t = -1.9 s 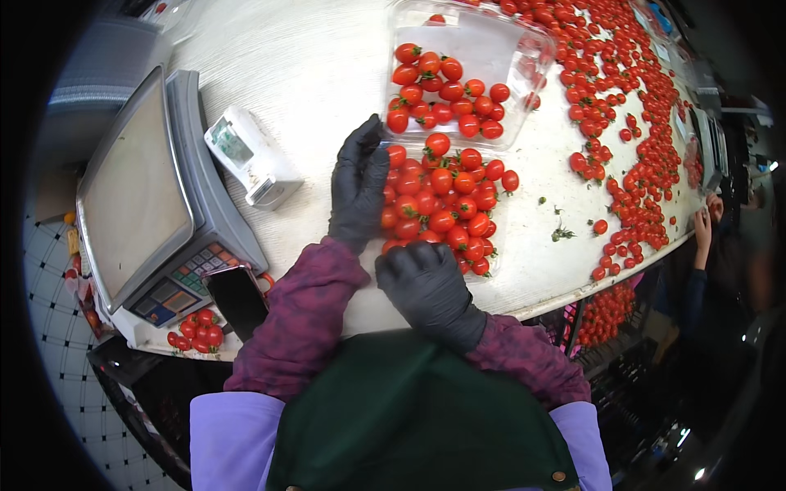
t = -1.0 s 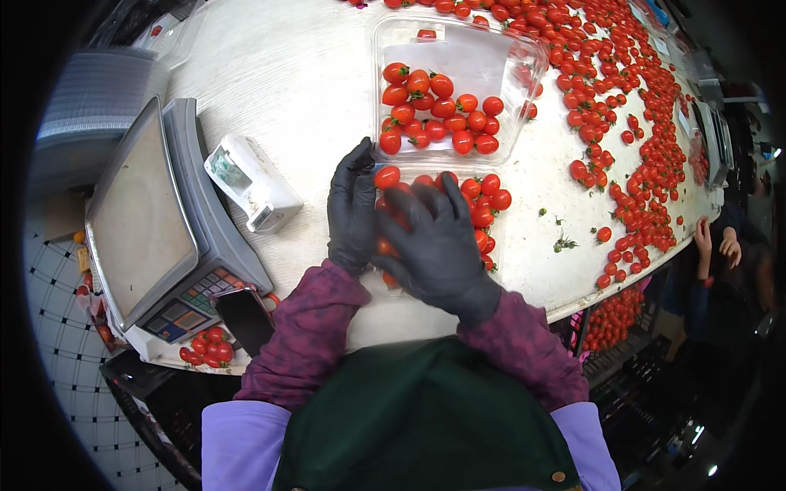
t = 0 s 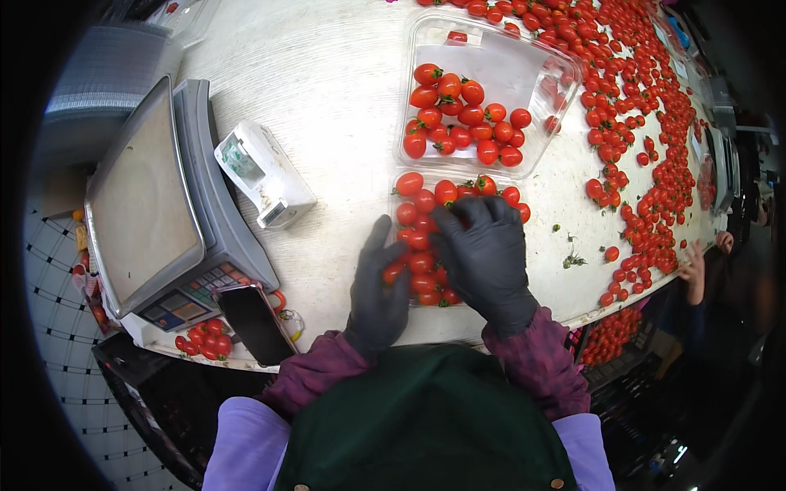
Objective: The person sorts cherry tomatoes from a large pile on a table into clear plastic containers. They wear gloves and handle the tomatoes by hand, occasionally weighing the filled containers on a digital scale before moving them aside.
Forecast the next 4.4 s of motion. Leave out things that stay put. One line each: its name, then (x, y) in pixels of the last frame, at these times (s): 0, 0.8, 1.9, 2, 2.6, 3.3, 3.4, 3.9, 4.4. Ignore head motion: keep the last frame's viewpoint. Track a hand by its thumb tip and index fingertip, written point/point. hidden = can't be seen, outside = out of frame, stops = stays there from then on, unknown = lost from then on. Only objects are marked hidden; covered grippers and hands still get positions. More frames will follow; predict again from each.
red cherry tomato: hidden hidden hidden hidden hidden (567, 271) (599, 296) hidden hidden
red cherry tomato: hidden hidden hidden hidden hidden hidden hidden (492, 212) (538, 190)
left hand: (403, 273)/(402, 241) (413, 237)/(382, 173) (400, 209)/(383, 163) (407, 199)/(392, 162) (427, 236)/(418, 188) (395, 218)/(384, 175) (395, 220)/(384, 173) (396, 224)/(383, 175) (397, 226)/(387, 178)
right hand: (448, 241)/(441, 214) (432, 269)/(448, 215) (479, 170)/(478, 141) (475, 173)/(476, 149) (482, 194)/(488, 164) (569, 274)/(575, 262) (595, 301)/(604, 290) (486, 225)/(500, 202) (527, 203)/(536, 175)

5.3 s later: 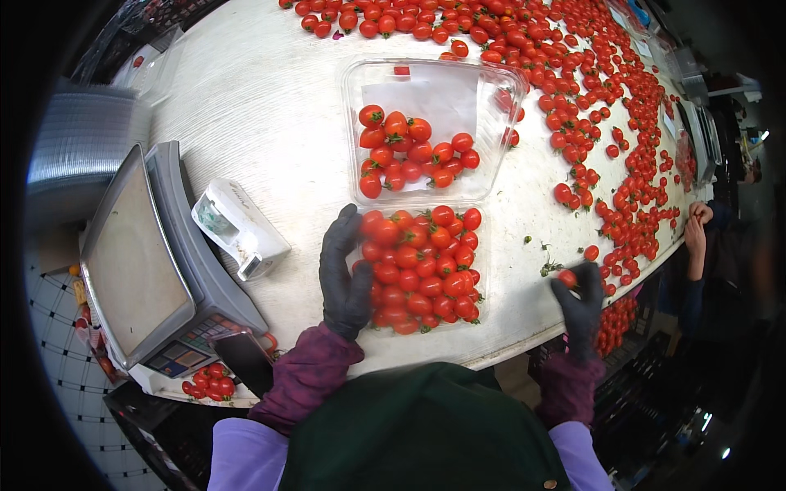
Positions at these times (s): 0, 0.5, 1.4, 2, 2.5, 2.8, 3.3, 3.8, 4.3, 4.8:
clear plastic clamshell container of cherry tomatoes: (421, 205) (421, 205) (421, 202) (418, 205) (424, 201) (423, 205) (428, 313) (432, 375) (428, 365) (422, 369)
red cherry tomato: hidden hidden hidden hidden hidden hidden hidden hidden (343, 304) (359, 315)
left hand: (369, 264)/(356, 218) (372, 262)/(353, 216) (378, 263)/(364, 222) (375, 262)/(359, 221) (374, 235)/(362, 186) (324, 227)/(353, 182) (337, 318)/(379, 277) (366, 374)/(388, 342) (368, 362)/(373, 335) (320, 252)/(330, 210)
right hand: (552, 281)/(570, 280) (401, 213)/(395, 186) (465, 185)/(467, 149) (505, 159)/(517, 125) (472, 219)/(473, 179) (491, 215)/(477, 177) (503, 280)/(466, 268) (497, 354)/(466, 336) (498, 347)/(479, 321) (483, 284)/(487, 245)

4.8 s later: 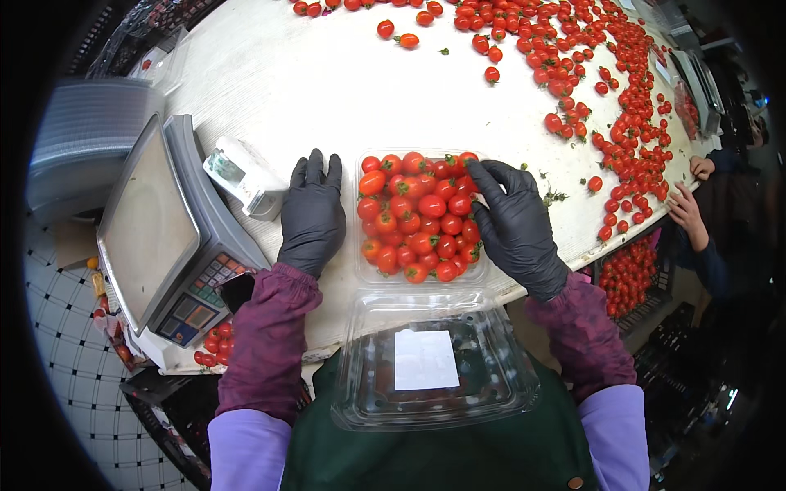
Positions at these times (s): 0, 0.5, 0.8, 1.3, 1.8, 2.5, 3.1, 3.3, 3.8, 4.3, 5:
clear plastic clamshell container of cherry tomatoes: (424, 295) (424, 295) (424, 295) (424, 295) (424, 295) (424, 295) (416, 289) (413, 254) (342, 152) (347, 170) (328, 164)
red cherry tomato: (358, 241) (374, 253) (383, 259) hidden hidden hidden hidden hidden hidden hidden hidden
red cherry tomato: (469, 183) (508, 201) (495, 219) (448, 248) hidden hidden hidden hidden hidden hidden hidden
handful of cherry tomatoes: hidden hidden hidden hidden hidden hidden hidden hidden (484, 46) (488, 85) hidden
left hand: (324, 197)/(331, 157) (361, 238)/(356, 186) (384, 284)/(381, 251) (380, 273)/(387, 245) (382, 282)/(391, 250) (407, 208)/(410, 174) (323, 251)/(342, 260) (306, 213)/(378, 227) (296, 198)/(312, 165) (329, 219)/(315, 190) (330, 210)/(307, 189)
right hand: (480, 206)/(475, 161) (522, 195)/(504, 181) (474, 231)/(482, 197) (445, 291)/(449, 262) (458, 229)/(452, 181) (454, 282)/(438, 264) (470, 152)/(471, 150) (499, 146)/(501, 144) (465, 59)/(492, 38) (496, 64)/(466, 68) (632, 235)/(623, 218)

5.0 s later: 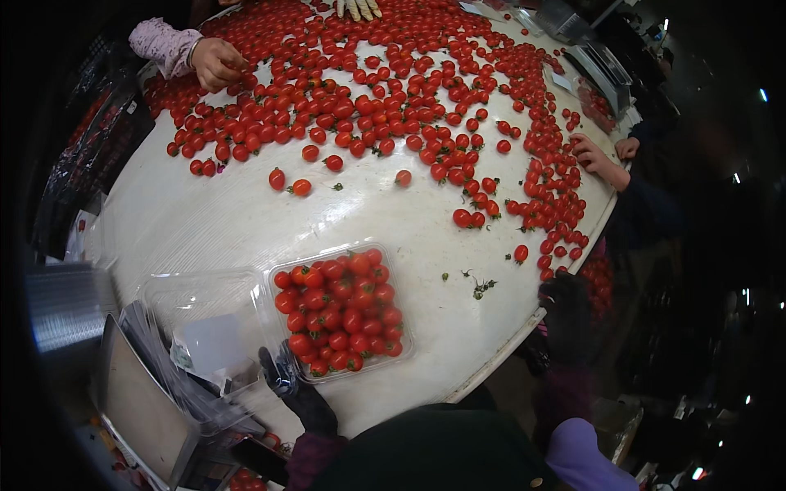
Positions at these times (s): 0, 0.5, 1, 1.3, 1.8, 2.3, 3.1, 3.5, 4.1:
clear plastic clamshell container of cherry tomatoes: (273, 324) (268, 327) (261, 325) (262, 324) (262, 325) (264, 326) (285, 329) (287, 330) (164, 412)
red cherry tomato: (462, 218) (466, 233) (436, 280) (403, 282) stops
red cherry tomato: hidden hidden hidden (466, 201) (472, 210) (461, 164) (406, 247) hidden hidden
left hand: (290, 367)/(263, 350) (287, 367)/(261, 352) (289, 366)/(260, 351) (289, 366)/(262, 350) (289, 365)/(262, 350) (288, 368)/(263, 353) (318, 379)/(272, 354) (320, 374)/(276, 347) (199, 456)/(182, 429)
right hand: (571, 287)/(557, 273) (462, 232)/(466, 237) (453, 246)/(463, 229) (465, 217)/(480, 200) (459, 214)/(473, 202) (458, 184)/(462, 167) (379, 267)/(378, 243) (389, 288)/(389, 262) (293, 410)/(276, 384)

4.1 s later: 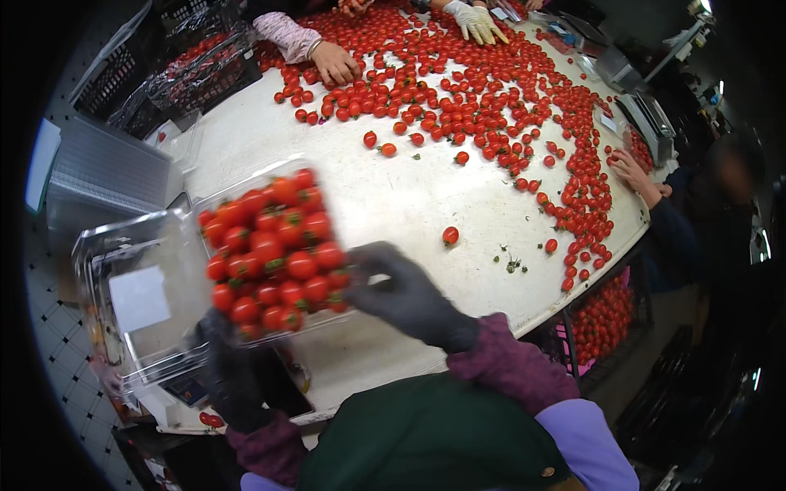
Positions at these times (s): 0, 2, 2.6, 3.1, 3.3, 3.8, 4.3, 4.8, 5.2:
clear plastic clamshell container of cherry tomatoes: (206, 277) (157, 312) (157, 312) (157, 312) (157, 312) (157, 312) (164, 283) (153, 283) (165, 325)
red cherry tomato: hidden (399, 294) (178, 282) hidden hidden hidden hidden hidden hidden
red cherry tomato: hidden (418, 228) (410, 304) (392, 311) (329, 317) (171, 298) hidden hidden hidden
red cherry tomato: hidden (407, 241) (405, 269) (404, 296) (403, 306) (451, 308) (506, 312) hidden hidden
left hand: (210, 340)/(205, 313) (381, 266)/(401, 262) (187, 283)/(163, 265) (380, 335)/(376, 309) (338, 329)/(322, 314) (180, 296)/(155, 287) (139, 233)/(139, 223) (131, 254)/(133, 247) (136, 292)/(140, 272)
right hand: (347, 293)/(343, 264) (409, 231)/(403, 214) (415, 281)/(401, 279) (394, 299)/(374, 308) (406, 305)/(392, 294) (456, 304)/(448, 297) (512, 310)/(508, 304) (480, 301)/(457, 291) (204, 307)/(207, 303)

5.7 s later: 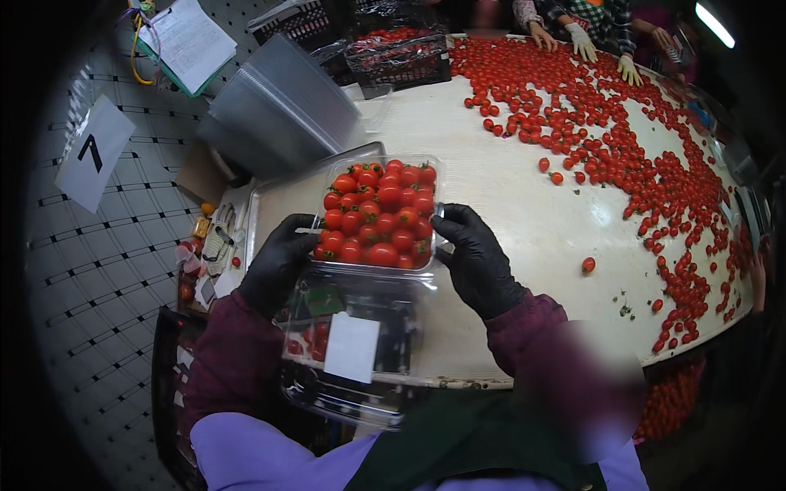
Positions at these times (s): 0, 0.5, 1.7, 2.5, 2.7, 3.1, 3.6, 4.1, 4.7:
clear plastic clamshell container of cherry tomatoes: (368, 273) (530, 302) (528, 284) (526, 286) stops
left hand: (320, 236)/(325, 225) (496, 271)/(491, 264) (492, 255)/(494, 240) (491, 255)/(496, 247) (485, 244)/(493, 242) (482, 254)/(484, 246) (492, 255)/(488, 246) (490, 263)/(486, 245) (494, 264)/(483, 248)
right hand: (438, 222)/(436, 212) (584, 262)/(580, 251) (586, 257)/(581, 248) (586, 270)/(578, 256) (587, 270)/(576, 258) (586, 273)/(577, 257) (586, 275)/(575, 263) (588, 272)/(577, 259) (581, 279)/(571, 266)

